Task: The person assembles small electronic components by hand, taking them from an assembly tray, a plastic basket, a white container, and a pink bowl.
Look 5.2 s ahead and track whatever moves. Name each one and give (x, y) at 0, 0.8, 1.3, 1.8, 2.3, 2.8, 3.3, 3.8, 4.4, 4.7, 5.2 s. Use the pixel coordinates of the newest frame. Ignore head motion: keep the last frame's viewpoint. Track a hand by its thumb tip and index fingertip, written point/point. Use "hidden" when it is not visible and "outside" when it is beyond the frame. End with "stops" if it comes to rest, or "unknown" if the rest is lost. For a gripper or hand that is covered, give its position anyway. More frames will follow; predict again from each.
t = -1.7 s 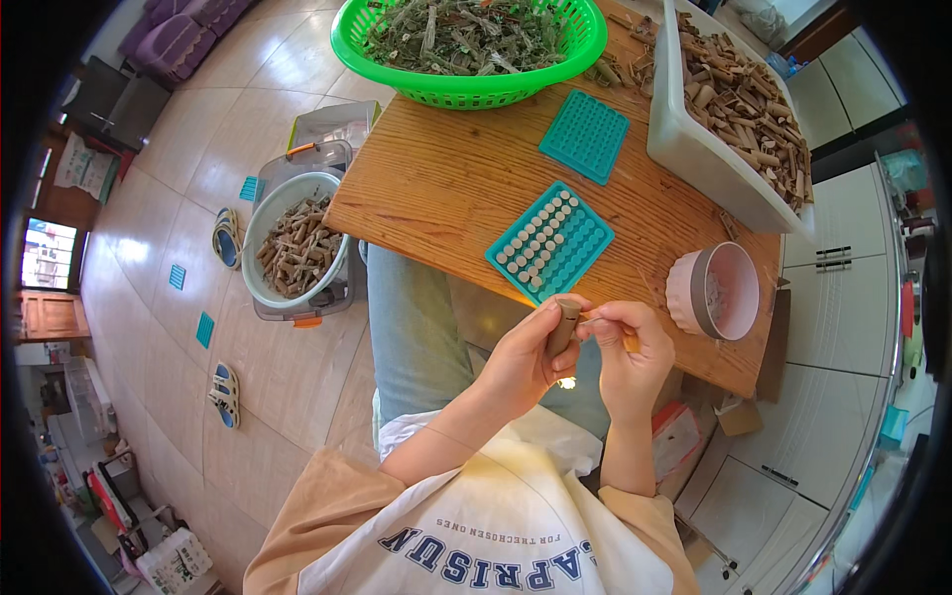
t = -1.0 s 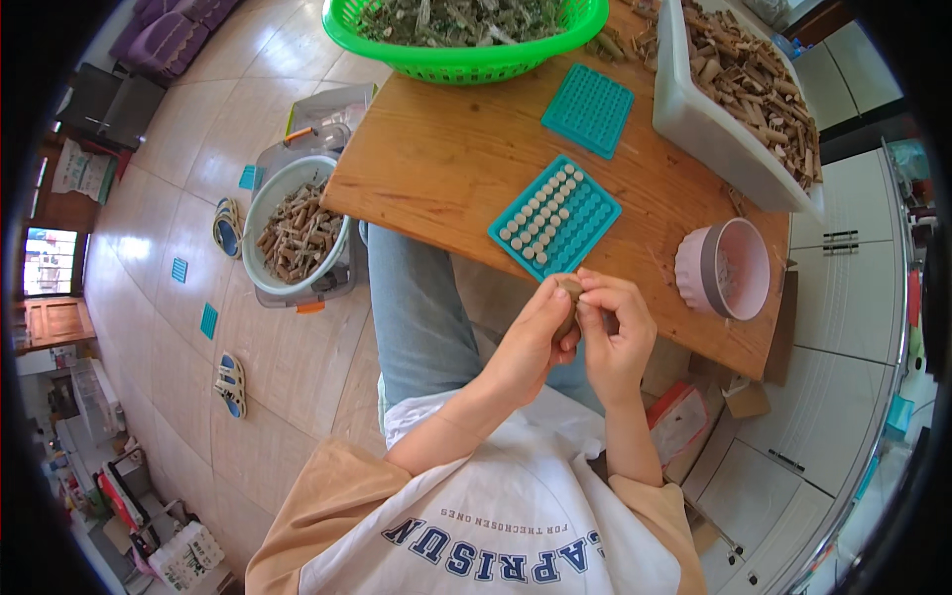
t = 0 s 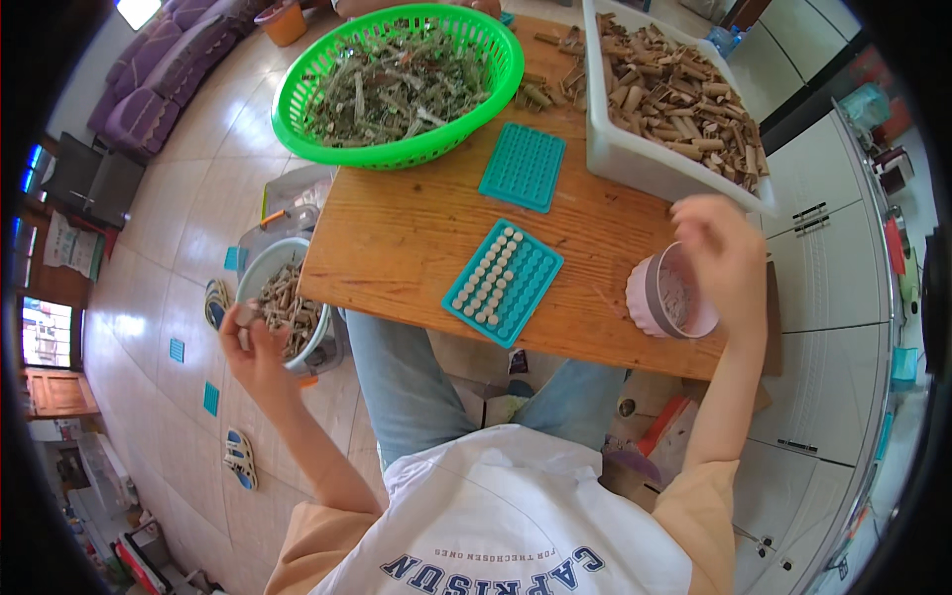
brown plastic half-shell: hidden hidden (696, 273) (693, 312) (629, 331) (627, 339) (620, 339) (645, 308) (608, 394) (600, 343) (525, 317)
LED component with clear plastic strip: hidden hidden hidden hidden hidden hidden hidden (469, 223) (541, 365) (533, 341) (514, 321)
left hand: (260, 322)/(246, 306) (230, 178)/(217, 163) (397, 63)/(407, 52) outside (383, 41)/(378, 27) (369, 35)/(374, 22) (356, 24)/(355, 7) (431, 94)/(451, 68) (529, 357)/(525, 330) (525, 347)/(522, 323) (511, 324)/(502, 308)
right hand: (679, 230)/(681, 221) (662, 84)/(663, 80) (715, 299)/(716, 297) (699, 337)/(702, 336) (638, 352)/(644, 349) (634, 359)/(638, 358) (625, 360)/(629, 356) (641, 333)/(646, 325) (585, 376)/(575, 359) (585, 350)/(573, 334) (531, 332)/(522, 310)

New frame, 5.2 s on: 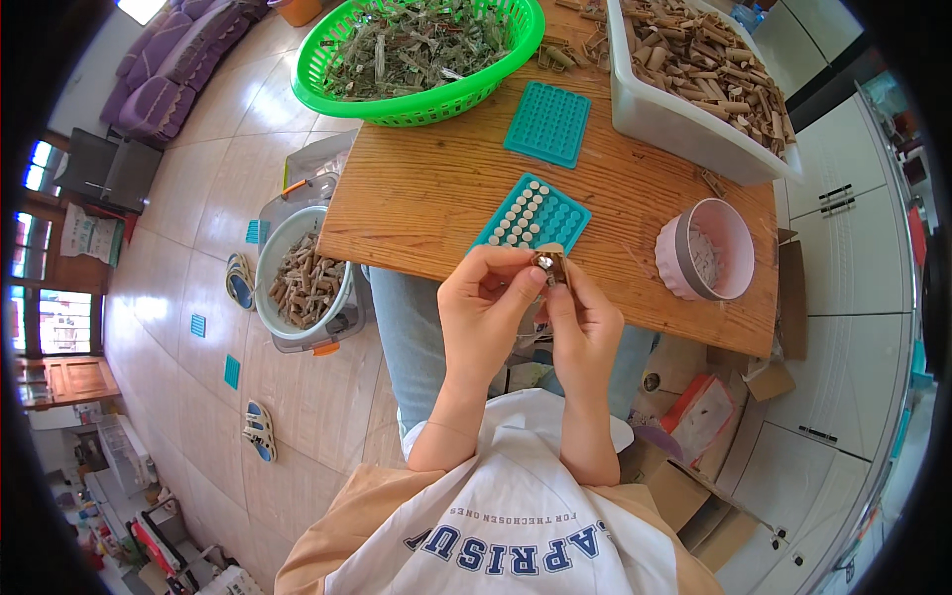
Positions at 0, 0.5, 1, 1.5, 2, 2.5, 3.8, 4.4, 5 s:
brown plastic half-shell: (553, 266) (533, 273) (502, 262) (502, 265) (496, 259) (473, 249) (445, 252) (464, 270) (484, 274)
LED component with clear plastic strip: (543, 269) (523, 339) (503, 261) (503, 264) (495, 256) (471, 247) (443, 251) (462, 266) (482, 265)
left hand: (539, 273)/(530, 256) (533, 271)/(544, 248) (495, 257)/(498, 234) (490, 257)/(500, 237) (466, 250)/(490, 234) (467, 253)/(485, 235) (418, 254)/(440, 229) (455, 261)/(467, 241) (481, 268)/(490, 247)
right hand: (560, 282)/(551, 260) (537, 292)/(527, 269) (539, 295)/(540, 286) (542, 293)/(545, 287) (527, 283)/(541, 262) (524, 279)/(489, 253) (543, 246)/(550, 209) (545, 230)/(541, 215) (507, 271)/(497, 249)

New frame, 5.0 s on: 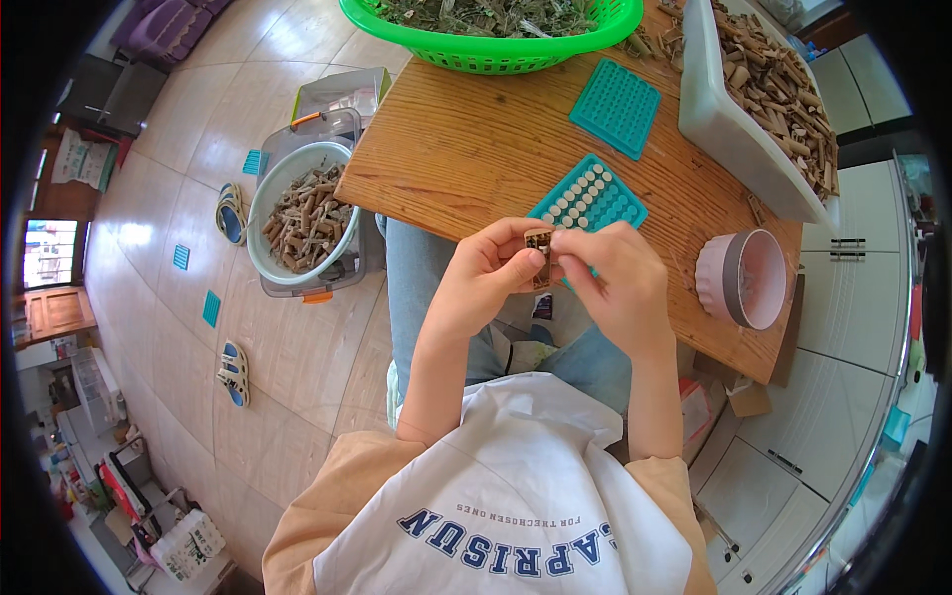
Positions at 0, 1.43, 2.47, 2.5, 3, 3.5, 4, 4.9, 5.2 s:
brown plastic half-shell: (538, 256) (530, 261) (537, 247) (540, 248) (555, 277) (565, 291) (577, 300) (533, 269) (536, 270)
LED component with clear plastic strip: (538, 245) (530, 255) (537, 245) (540, 247) (556, 268) (564, 280) (578, 295) (534, 265) (537, 267)
silver button battery: hidden hidden (577, 240) (573, 243) (571, 270) hidden hidden hidden hidden
left hand: (539, 250)/(548, 227) (534, 245)/(550, 238) (540, 256)/(541, 232) (543, 260)/(544, 235) (561, 281)/(562, 254) (570, 289)/(576, 268) (583, 288)/(595, 279) (533, 251)/(553, 245) (537, 255)/(556, 247)
right hand: (568, 259)/(569, 236) (593, 242)/(601, 223) (582, 240)/(593, 225) (579, 245)/(592, 231) (577, 278)/(587, 268) (589, 284)/(595, 272) (611, 292)/(605, 254) (777, 85)/(764, 86) (782, 91)/(766, 86)

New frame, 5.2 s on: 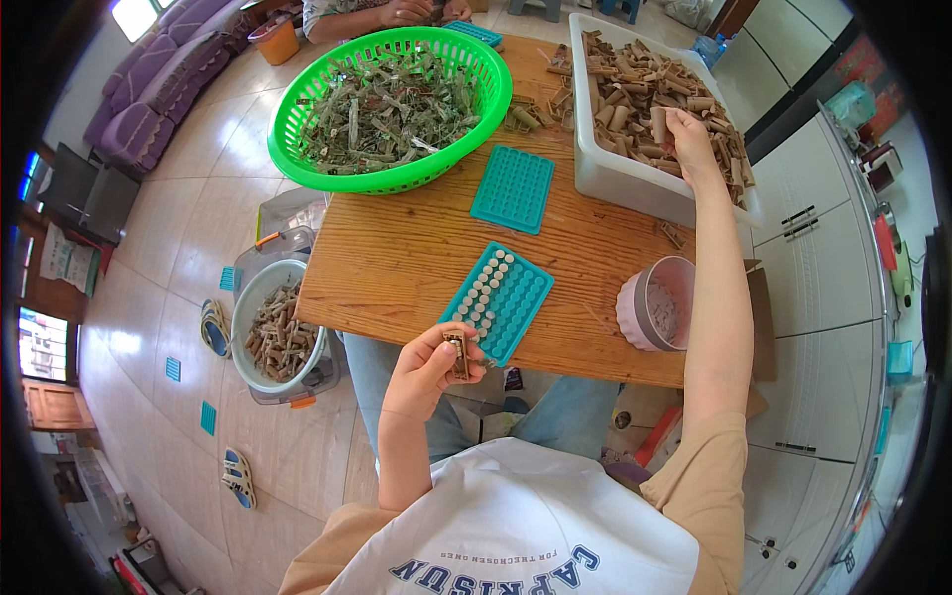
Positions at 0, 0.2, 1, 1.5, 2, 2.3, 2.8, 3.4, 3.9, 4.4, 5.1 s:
brown plastic half-shell: (455, 356) (451, 355) (451, 350) (442, 347) (445, 346) (437, 350) stops
LED component with clear plastic strip: (455, 353) (451, 352) (451, 347) (442, 344) (445, 343) (437, 347) stops
left hand: (451, 343)/(470, 332) (447, 340)/(467, 331) (445, 337)/(461, 319) (437, 335)/(451, 319) (440, 334)/(454, 318) (431, 338)/(446, 320) (420, 333)/(435, 314) (419, 337)/(433, 316) unknown
right hand: (669, 109)/(654, 111) (679, 115)/(669, 112) (714, 124)/(711, 116) (744, 126)/(735, 127) (730, 112)/(707, 127) (708, 107)/(687, 117) (706, 151)/(706, 129) (695, 141)/(707, 141) (704, 146)/(707, 130) (685, 146)/(690, 138) (681, 148)/(691, 146)

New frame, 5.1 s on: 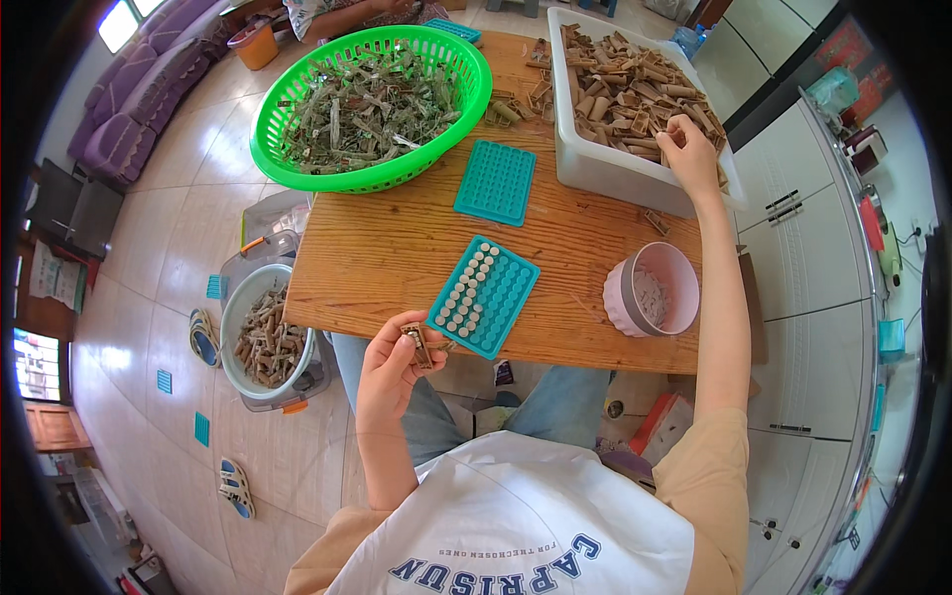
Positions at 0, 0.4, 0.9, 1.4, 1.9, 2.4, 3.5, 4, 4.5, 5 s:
brown plastic half-shell: (421, 346) (420, 347) (446, 346) (455, 349) (458, 364) (464, 360) (483, 380) (486, 370) (452, 358) (466, 358)
LED component with clear plastic strip: (421, 344) (420, 345) (446, 345) (455, 346) (473, 338) (483, 328) hidden hidden hidden hidden
brown plastic half-shell: (677, 137) (698, 136) (635, 260) (556, 341) (486, 365) (477, 365) (492, 378) (494, 367) (458, 356) (474, 356)
right hand: (661, 135)/(672, 134) (689, 121)/(695, 117) (667, 244)/(627, 214) (567, 359)/(555, 309) (484, 384)/(494, 351) (476, 379)/(488, 354) (479, 390)/(502, 377) (480, 383)/(507, 375) (639, 293)/(638, 286) (645, 293)/(645, 287)

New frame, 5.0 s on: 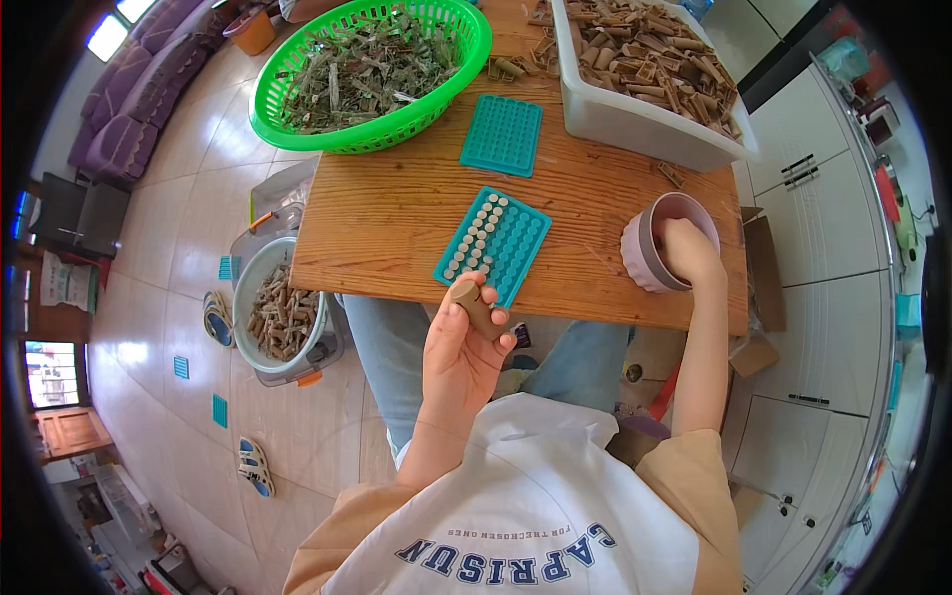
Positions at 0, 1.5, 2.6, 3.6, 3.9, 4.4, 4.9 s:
brown plastic half-shell: (474, 309) (485, 313) (494, 325) (501, 325) (495, 321) hidden hidden
brown plastic half-shell: (482, 306) (492, 310) (501, 324) (508, 324) (502, 320) hidden hidden
small clear plastic pin: hidden (699, 217) (505, 311) hidden hidden hidden hidden
brown plastic half-shell: hidden hidden hidden hidden hidden (678, 93) (700, 103)
left hand: (448, 307)/(472, 274) (464, 305)/(487, 277) (469, 309)/(502, 283) (484, 305)/(520, 291) (481, 303)/(513, 288) (257, 316)/(243, 311) (277, 143)/(269, 133)
right hand: (661, 248)/(661, 242) (697, 224)/(696, 203) (527, 318)/(512, 292) (523, 311)/(522, 296) (520, 308)/(515, 288) (674, 90)/(684, 81) (709, 115)/(704, 104)

